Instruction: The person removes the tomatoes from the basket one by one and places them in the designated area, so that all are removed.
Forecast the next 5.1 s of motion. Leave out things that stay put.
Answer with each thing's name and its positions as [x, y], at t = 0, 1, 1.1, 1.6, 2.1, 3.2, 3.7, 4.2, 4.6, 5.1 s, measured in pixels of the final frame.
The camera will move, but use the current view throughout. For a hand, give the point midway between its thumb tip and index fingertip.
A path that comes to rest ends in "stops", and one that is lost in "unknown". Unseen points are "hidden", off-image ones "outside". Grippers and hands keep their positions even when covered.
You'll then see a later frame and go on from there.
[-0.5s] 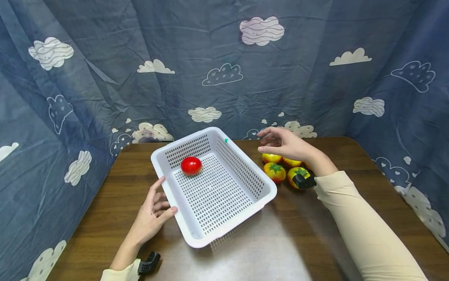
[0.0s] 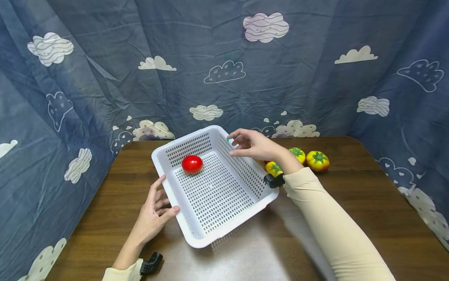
red and yellow tomato with green stem: [192, 164] [191, 164] [192, 164] [193, 164] [193, 170] stops
right hand: [236, 147] [196, 161] [195, 163] [196, 166] [199, 169] [199, 171] stops

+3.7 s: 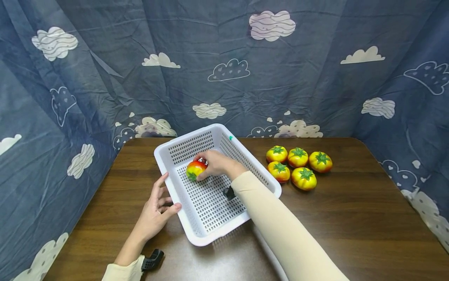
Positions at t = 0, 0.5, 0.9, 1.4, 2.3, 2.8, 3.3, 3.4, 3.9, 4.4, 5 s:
red and yellow tomato with green stem: [196, 171] [196, 171] [197, 171] [198, 170] [212, 158] [226, 151] [249, 149] [255, 149] [283, 148] [310, 153] [330, 163]
right hand: [203, 171] [203, 170] [203, 170] [204, 170] [219, 156] [232, 148] [257, 146] [262, 145] [290, 144] [317, 148] [339, 160]

